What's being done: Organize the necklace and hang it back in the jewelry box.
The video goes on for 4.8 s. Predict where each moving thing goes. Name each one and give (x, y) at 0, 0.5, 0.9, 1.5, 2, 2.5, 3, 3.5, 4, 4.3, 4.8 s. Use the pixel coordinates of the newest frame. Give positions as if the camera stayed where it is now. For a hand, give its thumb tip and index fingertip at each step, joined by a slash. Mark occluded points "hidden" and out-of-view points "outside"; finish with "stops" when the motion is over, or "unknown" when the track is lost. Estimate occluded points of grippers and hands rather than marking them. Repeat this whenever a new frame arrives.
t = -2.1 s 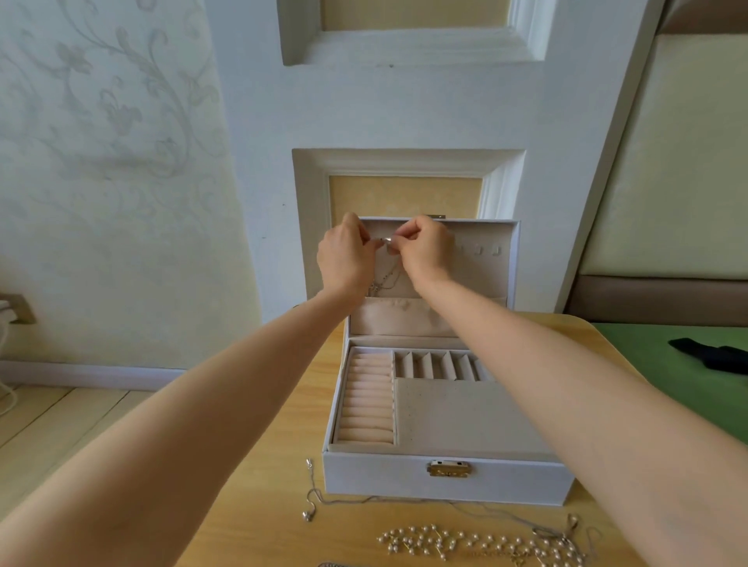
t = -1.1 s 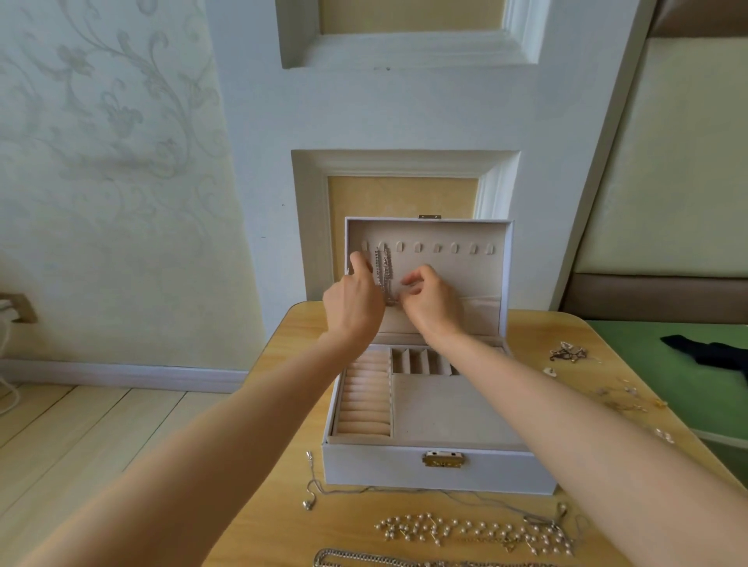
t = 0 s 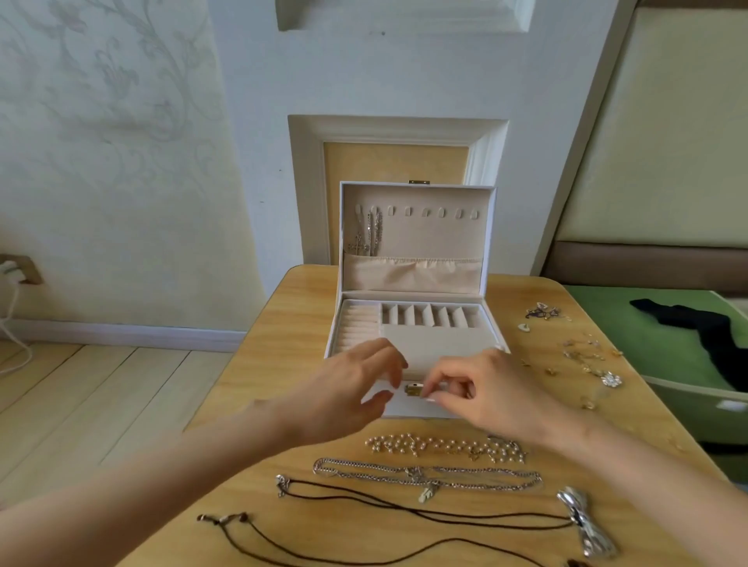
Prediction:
pearl bead necklace: (444, 447) (421, 448) (449, 414) (417, 280) (451, 339) (406, 277) (394, 268) (393, 278) (396, 242) (397, 245) (389, 232)
left hand: (393, 389)/(400, 379) (411, 407)/(418, 394) (451, 367)/(450, 364) (352, 262)/(379, 264) (430, 306)/(434, 287) (384, 214)/(381, 218) (373, 196)/(365, 200) (380, 224)/(371, 229) (379, 267)/(383, 255) (371, 284)/(379, 265) (375, 279)/(384, 262)
right hand: (427, 393)/(419, 394) (433, 435)/(436, 434) (456, 353)/(460, 351) (466, 305)/(449, 282) (431, 294)/(419, 286) (398, 219)/(406, 224) (409, 210)/(411, 214) (401, 221)/(399, 222) (394, 264)/(392, 268) (402, 264)/(405, 265) (393, 232)/(392, 229)

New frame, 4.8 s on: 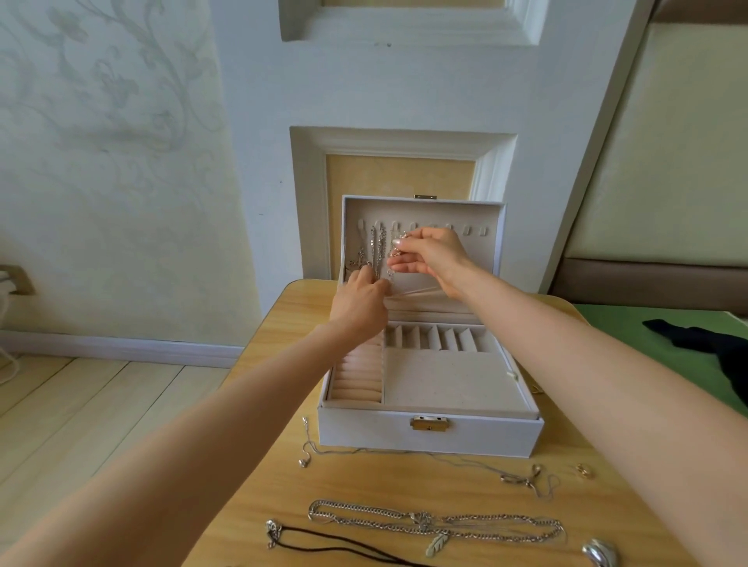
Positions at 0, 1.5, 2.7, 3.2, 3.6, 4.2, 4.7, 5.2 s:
pearl bead necklace: (394, 249) (410, 260) stops
black cord necklace with silver bow pendant: (368, 552) (481, 558) (407, 289) (415, 285) (412, 281) (404, 275) (397, 264) (398, 257)
left hand: (377, 297)/(387, 279) (394, 492)/(403, 452) (414, 223)/(416, 244) (416, 275)/(410, 276) (419, 277)/(408, 277) (401, 261)/(408, 261) (408, 245)/(408, 239) (415, 226)/(415, 228)
right hand: (397, 248)/(396, 245) (624, 553)/outside (412, 325)/(407, 318) (409, 267)/(414, 265) (409, 258)/(419, 252) (410, 245)/(417, 236) (422, 250)/(421, 236) (427, 205)/(419, 235)

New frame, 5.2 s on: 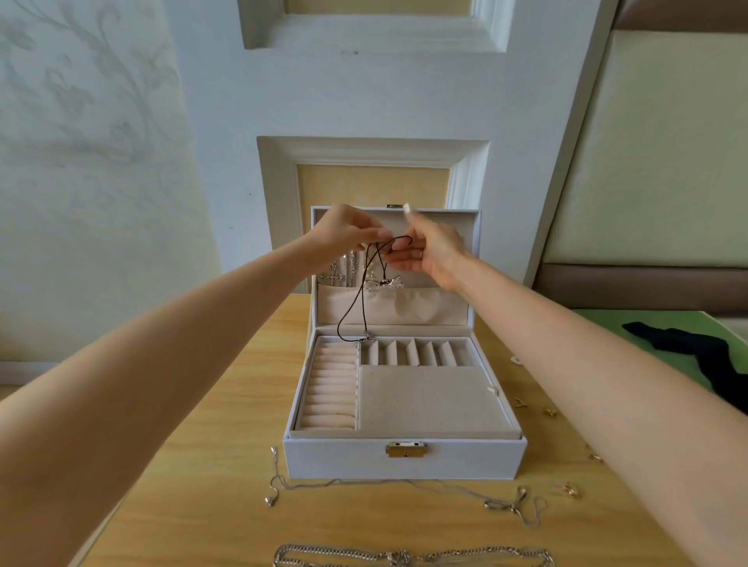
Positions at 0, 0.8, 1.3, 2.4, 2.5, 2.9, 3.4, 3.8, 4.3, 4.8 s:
black cord necklace with silver bow pendant: (373, 269) (383, 277) (392, 282) (393, 274) (393, 271) (399, 267) (413, 272) (409, 269) (395, 266) (398, 275)
left hand: (388, 237)/(389, 238) (371, 243)/(373, 244) (370, 256)/(362, 259) (374, 276)/(367, 279) (385, 287)/(378, 288) (380, 305)/(387, 283) (369, 312)/(401, 288) (380, 300)/(386, 282) (386, 308)/(385, 286) (376, 295)/(378, 284)
right hand: (399, 214)/(392, 246) (413, 246)/(401, 239) (410, 268)/(403, 261) (397, 285)/(396, 282) (392, 289)/(387, 284) (383, 290)/(379, 295) (434, 283)/(430, 305) (436, 238)/(428, 249) (391, 306)/(401, 300) (417, 289)/(402, 283)

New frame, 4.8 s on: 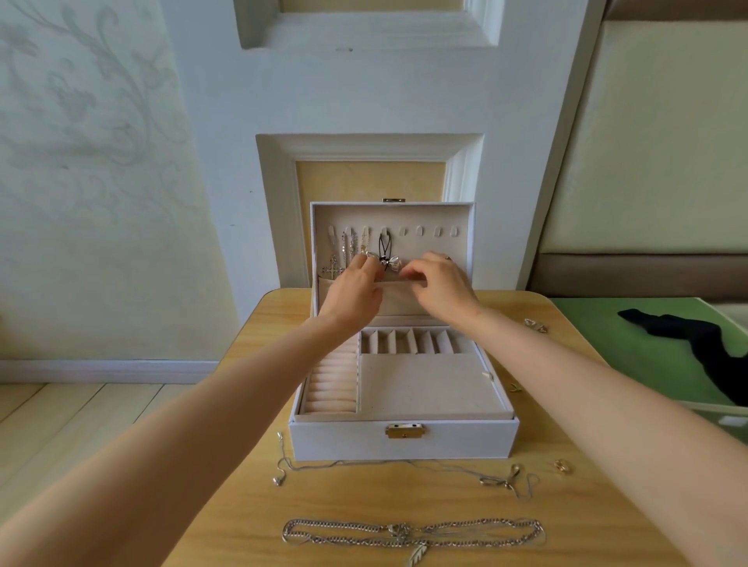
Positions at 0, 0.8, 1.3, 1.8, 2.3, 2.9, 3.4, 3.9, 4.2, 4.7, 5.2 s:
silver chain necklace with feather pendant: (413, 534) (413, 534) (413, 534) (407, 541) (421, 531) (394, 449) (409, 387) (409, 345) (404, 319) (407, 313) (418, 278)
thin silver necklace with drop charms: (406, 462) (406, 462) (438, 489) (414, 479) (390, 469) stops
left hand: (375, 287)/(376, 276) (395, 427)/(400, 426) (424, 501)/(430, 468) (408, 545)/(424, 476) (436, 479)/(429, 469) (355, 334)/(353, 347) (345, 328)/(344, 318) (407, 265)/(399, 273) (397, 225)/(388, 236) (392, 231)/(386, 239) (412, 270)/(415, 268)
right hand: (415, 280)/(400, 275) (497, 489)/(492, 472) (482, 490)/(487, 482) (426, 521)/(421, 511) (433, 471)/(442, 468) (434, 422)/(422, 443) (432, 317)/(430, 343) (416, 268)/(415, 277) (416, 231)/(414, 242) (421, 232)/(429, 242) (409, 259)/(406, 268)

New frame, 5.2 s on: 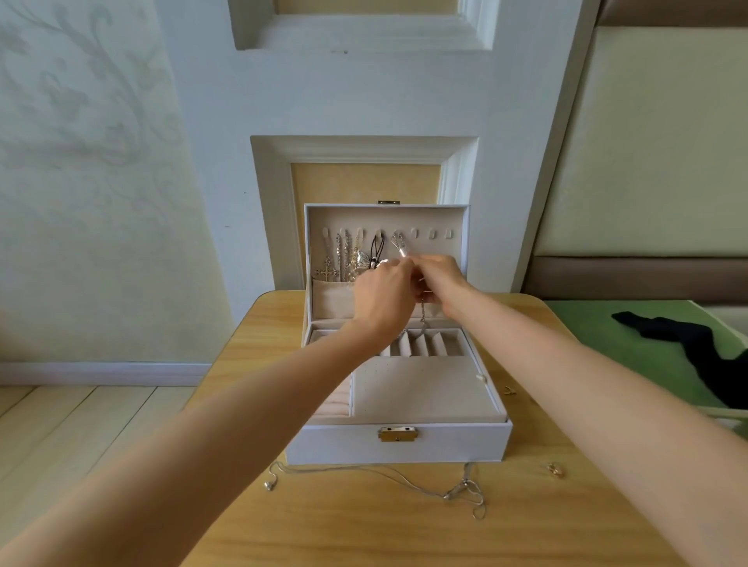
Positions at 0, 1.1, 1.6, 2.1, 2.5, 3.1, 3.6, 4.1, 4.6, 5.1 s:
silver chain necklace with feather pendant: (411, 281) (396, 269) (400, 259) stops
thin silver necklace with drop charms: (380, 470) (380, 470) (380, 470) (380, 470) (409, 483) (381, 410) (399, 319) (418, 350) (427, 353) (404, 331)
left hand: (406, 272)/(409, 270) (381, 315)/(402, 286) (386, 318)/(399, 283) (398, 390)/(410, 386) (389, 412)/(426, 401) (423, 360)/(433, 378) (394, 284)/(402, 303) (389, 343)/(393, 329) (418, 353)/(415, 354) (425, 275)/(415, 265)
right hand: (403, 262)/(400, 270) (403, 248)/(406, 251) (412, 298)/(401, 292) (421, 389)/(425, 392) (452, 484)/(448, 480) (451, 362)/(444, 349) (442, 378)/(442, 361) (428, 356)/(435, 353) (435, 346)/(438, 346) (420, 296)/(417, 291)

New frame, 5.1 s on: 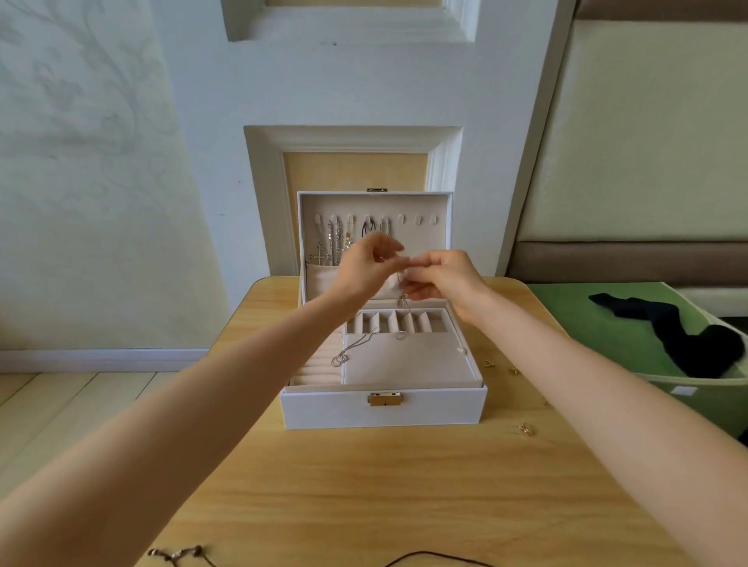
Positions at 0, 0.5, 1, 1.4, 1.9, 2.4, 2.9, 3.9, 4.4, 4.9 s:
thin silver necklace with drop charms: (392, 310) (397, 295) (395, 287) (399, 280) (410, 293) (411, 319) (403, 258) (397, 255) (402, 247) (402, 247)
left hand: (410, 256)/(401, 248) (402, 255)/(413, 261) (402, 256)/(415, 267) (406, 270)/(417, 285) (408, 292)/(413, 311) (398, 295)/(390, 265) (380, 291)/(384, 268) (383, 298)/(386, 295) (388, 315)/(390, 290) (388, 393)/(365, 374)
right hand: (406, 276)/(403, 272) (403, 219)/(403, 221) (404, 206)/(409, 220) (405, 211)/(411, 223) (411, 290)/(414, 296) (415, 308)/(422, 314) (404, 235)/(406, 237) (402, 236)/(401, 234) (425, 271)/(410, 267) (399, 400)/(409, 385)

